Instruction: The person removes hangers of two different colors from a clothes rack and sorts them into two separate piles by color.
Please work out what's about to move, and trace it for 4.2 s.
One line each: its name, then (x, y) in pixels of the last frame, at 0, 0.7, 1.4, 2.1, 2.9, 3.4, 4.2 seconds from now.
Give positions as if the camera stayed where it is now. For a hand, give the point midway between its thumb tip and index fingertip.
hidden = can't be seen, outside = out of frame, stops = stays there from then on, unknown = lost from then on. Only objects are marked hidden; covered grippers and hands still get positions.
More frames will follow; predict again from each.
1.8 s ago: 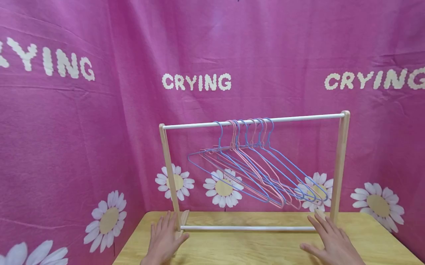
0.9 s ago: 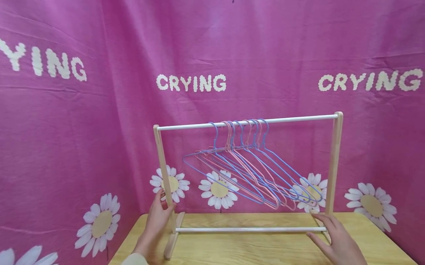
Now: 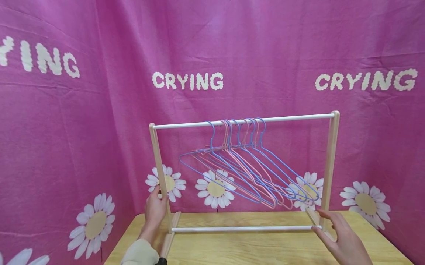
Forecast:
blue wire hanger: (270, 163) (270, 163) (270, 163) (270, 163) (268, 167) (269, 167) (291, 159)
right hand: (312, 215) (318, 204) (314, 192) (303, 187) (297, 189) (299, 189) (319, 189)

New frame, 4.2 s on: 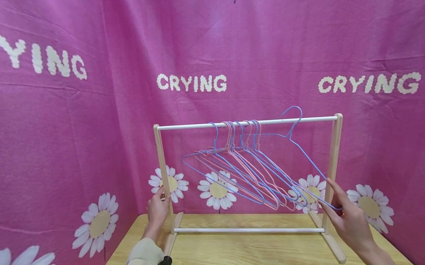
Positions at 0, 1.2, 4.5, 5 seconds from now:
blue wire hanger: (294, 161) (300, 200) hidden outside
right hand: (322, 191) (334, 228) unknown

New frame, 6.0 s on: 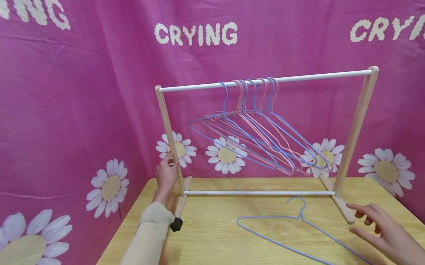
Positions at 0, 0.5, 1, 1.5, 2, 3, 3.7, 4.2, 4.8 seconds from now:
pink wire hanger: (280, 131) (280, 131) (280, 131) (280, 131) (279, 130) (290, 127) (305, 132) (306, 145) (298, 161)
right hand: (344, 214) (334, 179) (320, 162) (311, 159) (312, 158) (320, 160) (334, 168) (334, 179) (326, 193)

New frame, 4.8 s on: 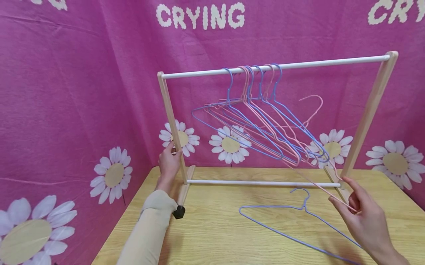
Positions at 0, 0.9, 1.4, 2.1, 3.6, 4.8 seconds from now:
pink wire hanger: (305, 153) (283, 179) (258, 200) (236, 220) (220, 240) (220, 240)
right hand: (333, 187) (309, 203) (293, 218) (279, 235) (268, 251) (277, 227)

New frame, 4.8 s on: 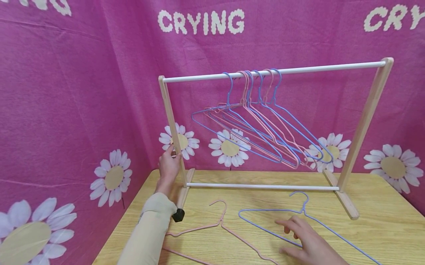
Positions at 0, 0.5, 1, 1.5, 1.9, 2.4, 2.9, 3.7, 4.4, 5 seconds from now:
blue wire hanger: (283, 123) (283, 123) (283, 123) (283, 123) (283, 123) (282, 123) (281, 124) (281, 123) (290, 121) (300, 116)
right hand: (277, 230) (301, 195) (320, 174) (320, 158) (319, 156) (315, 154) (311, 150) (312, 150) (321, 151) (332, 150)

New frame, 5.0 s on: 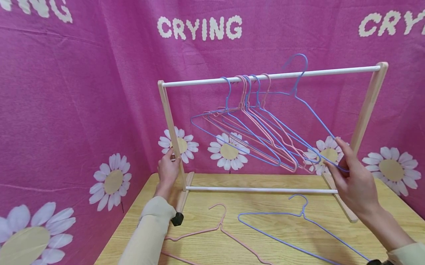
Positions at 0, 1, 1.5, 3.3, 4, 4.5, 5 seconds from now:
blue wire hanger: (297, 119) (328, 144) (338, 168) (303, 226) stops
right hand: (329, 153) (361, 180) (377, 203) (355, 251) unknown

